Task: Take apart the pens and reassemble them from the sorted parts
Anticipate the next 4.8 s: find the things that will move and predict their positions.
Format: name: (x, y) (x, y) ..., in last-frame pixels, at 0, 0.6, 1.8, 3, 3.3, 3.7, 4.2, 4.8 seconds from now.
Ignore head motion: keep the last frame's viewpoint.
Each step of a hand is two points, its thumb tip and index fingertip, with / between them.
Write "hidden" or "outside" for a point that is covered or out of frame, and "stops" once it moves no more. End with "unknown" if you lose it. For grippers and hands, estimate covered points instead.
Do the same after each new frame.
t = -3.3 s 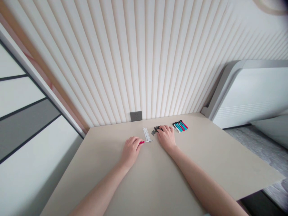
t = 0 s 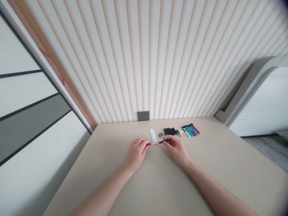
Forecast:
black pen grip section: (163, 142) (157, 148) (162, 143) (161, 144) stops
left hand: (149, 146)/(151, 146) (151, 151)/(153, 150) (148, 144)/(148, 143) (148, 144)/(148, 145) (148, 144)/(146, 151) (149, 146)/(149, 146) stops
right hand: (164, 142)/(163, 139) (160, 148)/(158, 145) (163, 144)/(161, 141) (164, 146)/(159, 143) (164, 146)/(159, 144) (164, 145)/(160, 145) (164, 143)/(163, 152) (165, 142)/(167, 155)

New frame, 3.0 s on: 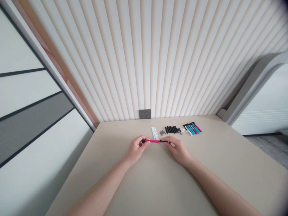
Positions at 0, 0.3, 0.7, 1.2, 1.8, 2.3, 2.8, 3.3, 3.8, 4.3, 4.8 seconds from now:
left hand: (150, 141)/(149, 142) (149, 141)/(147, 148) (150, 143)/(150, 143) (152, 145)/(153, 144) (151, 144)/(152, 143) stops
right hand: (166, 143)/(160, 141) (166, 143)/(160, 141) (165, 142)/(161, 142) (166, 141)/(164, 149) (166, 139)/(169, 152) (165, 140)/(166, 147) (164, 143)/(163, 144) (165, 142)/(162, 140) (165, 143)/(163, 143) (165, 143)/(164, 145) (166, 142)/(164, 142)

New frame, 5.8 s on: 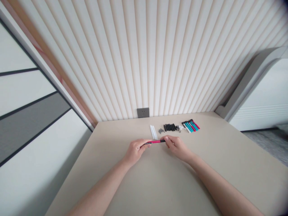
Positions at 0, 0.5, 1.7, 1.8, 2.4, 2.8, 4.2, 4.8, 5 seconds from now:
left hand: (150, 145)/(152, 142) (150, 145)/(150, 152) (145, 140)/(152, 141) (146, 140)/(152, 142) (148, 140)/(150, 139) (151, 144)/(153, 142) (153, 147)/(150, 154) (152, 147)/(152, 146) (152, 148)/(152, 146)
right hand: (165, 139)/(162, 144) (165, 143)/(161, 143) (165, 139)/(165, 147) (164, 139)/(164, 147) (164, 139)/(164, 145) (165, 143)/(163, 144) (163, 145)/(160, 146) (167, 135)/(166, 148) (166, 137)/(166, 151)

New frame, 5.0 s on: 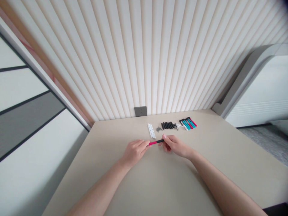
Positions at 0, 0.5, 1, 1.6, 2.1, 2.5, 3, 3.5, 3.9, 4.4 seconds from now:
pink pen barrel: (151, 143) (151, 144) (152, 146) (151, 140) (151, 140) (148, 137) (148, 138) (149, 138) (150, 140) (150, 140)
black pen grip section: (160, 141) (158, 142) (159, 144) (159, 138) (159, 138) (156, 134) (156, 134) (157, 135) (159, 139) (158, 139)
small silver pen tip: hidden hidden hidden hidden (177, 127) (168, 129) (164, 132) (162, 134) (163, 138) hidden
left hand: (149, 147)/(150, 144) (149, 147)/(148, 149) (151, 148)/(150, 149) (148, 143)/(151, 140) (147, 143)/(150, 140) (146, 140)/(149, 139) (146, 140)/(149, 139) (147, 141)/(150, 139) stops
right hand: (164, 135)/(164, 149) (161, 142)/(160, 145) (162, 142)/(165, 150) (181, 123)/(179, 123) (178, 128)/(178, 128) (170, 128)/(169, 130) (166, 130)/(164, 132) (163, 135)/(162, 135) (164, 133)/(164, 143) (163, 137)/(166, 146)

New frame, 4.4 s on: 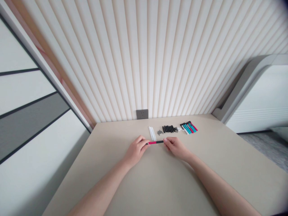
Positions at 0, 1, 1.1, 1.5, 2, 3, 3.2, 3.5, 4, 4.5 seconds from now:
pink pen barrel: (152, 143) (150, 140) (151, 141) (151, 140) (151, 140) (152, 144) (152, 142) (152, 145) (151, 145) (171, 136)
black pen grip section: (160, 142) (159, 140) (160, 142) (160, 140) (160, 139) (160, 147) (158, 144) (160, 148) hidden hidden
left hand: (149, 145)/(152, 143) (143, 138)/(143, 139) (145, 140)/(144, 141) (144, 138)/(145, 141) (144, 139)/(145, 141) (145, 143)/(145, 141) (144, 141)/(144, 138) (146, 143)/(146, 142) (146, 142)/(149, 141) (147, 140)/(150, 145)
right hand: (164, 140)/(167, 149) (165, 142)/(165, 147) (165, 141)/(168, 150) (165, 139)/(166, 146) (164, 139)/(163, 145) (161, 144)/(164, 154) (161, 144)/(160, 150) (161, 144)/(163, 156) (157, 150)/(152, 149) (172, 132)/(168, 139)

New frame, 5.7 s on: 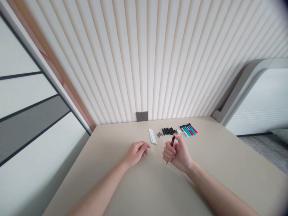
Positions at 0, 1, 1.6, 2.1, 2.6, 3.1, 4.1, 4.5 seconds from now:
pink pen barrel: (172, 143) (171, 146) (157, 144) (149, 151) (175, 125) (209, 123) (206, 121) (206, 119)
black pen grip section: hidden hidden hidden hidden (182, 130) (213, 126) hidden hidden
left hand: (148, 144)/(150, 150) (148, 145)/(150, 150) (147, 144)/(149, 143) (149, 148)/(150, 150) (146, 142)/(148, 146) (147, 143)/(148, 148) stops
right hand: (173, 135)/(176, 151) (171, 138)/(175, 155) (157, 148)/(153, 148) (154, 154)/(149, 158) (180, 130)/(177, 128) (212, 126)/(210, 125) (209, 124)/(208, 123) (201, 124)/(198, 122)

